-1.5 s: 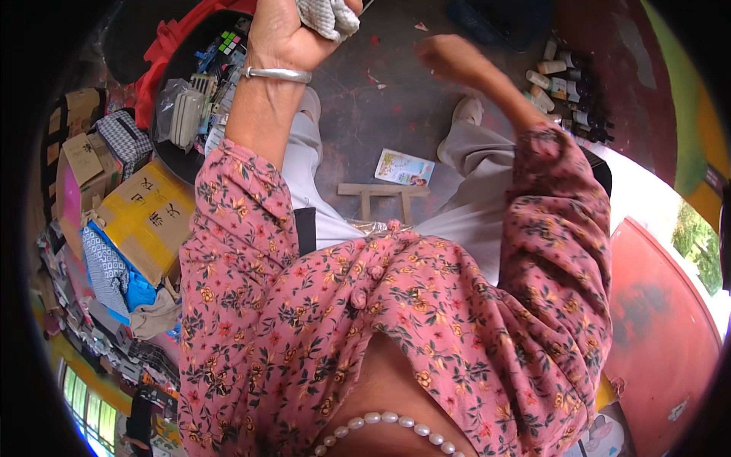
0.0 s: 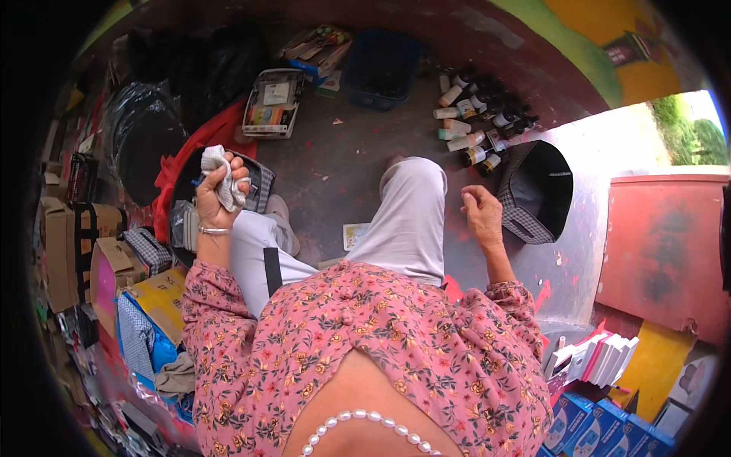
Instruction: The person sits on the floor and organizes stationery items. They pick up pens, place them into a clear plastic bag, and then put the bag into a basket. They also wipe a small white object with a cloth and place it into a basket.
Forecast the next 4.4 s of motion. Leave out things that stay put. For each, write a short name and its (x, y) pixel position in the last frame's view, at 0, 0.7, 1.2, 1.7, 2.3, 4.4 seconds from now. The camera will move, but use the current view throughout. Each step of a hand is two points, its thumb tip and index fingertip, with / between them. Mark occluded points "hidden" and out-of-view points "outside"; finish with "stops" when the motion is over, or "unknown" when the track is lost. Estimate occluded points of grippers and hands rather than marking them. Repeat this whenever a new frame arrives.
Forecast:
grey-white cloth: (225, 178) (277, 169) (268, 179) (262, 166) (220, 171) (353, 177)
left hand: (222, 168)/(227, 156) (282, 156)/(283, 145) (273, 167)/(275, 159) (265, 154)/(267, 145) (221, 158)/(222, 148) (362, 167)/(363, 164)
right hand: (464, 196)/(463, 193) (415, 266)/(412, 272) (401, 282)/(397, 284) (401, 273)/(396, 272) (406, 261)/(402, 262) (413, 174)/(413, 175)

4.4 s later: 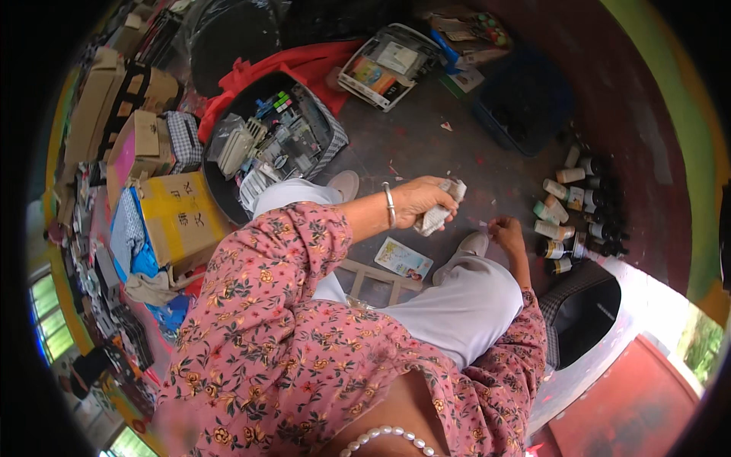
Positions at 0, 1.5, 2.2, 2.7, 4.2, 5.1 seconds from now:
grey-white cloth: (441, 208) hidden (389, 175) (401, 202) (489, 151) (412, 158)
left hand: (456, 205)/(458, 200) (386, 272)/(396, 271) (368, 164)/(382, 161) (385, 206)/(390, 200) (357, 92)/(406, 88) (392, 100)/(433, 113)
right hand: (491, 226)/(491, 227) (404, 112)/(403, 116) (501, 248)/(505, 246) (466, 216)/(466, 214) (505, 138)/(487, 131) (412, 183)/(416, 162)

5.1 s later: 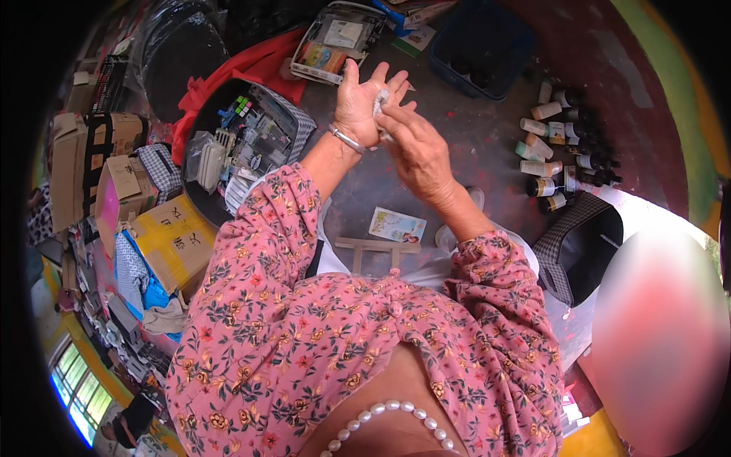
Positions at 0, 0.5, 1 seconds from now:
grey-white cloth: (382, 112) (466, 99) (445, 100)
left hand: (348, 61)/(395, 64) (385, 64)/(431, 81) (410, 85)/(418, 83)
right hand: (388, 138)/(387, 115) (494, 93)/(463, 69) (505, 101)/(487, 82)

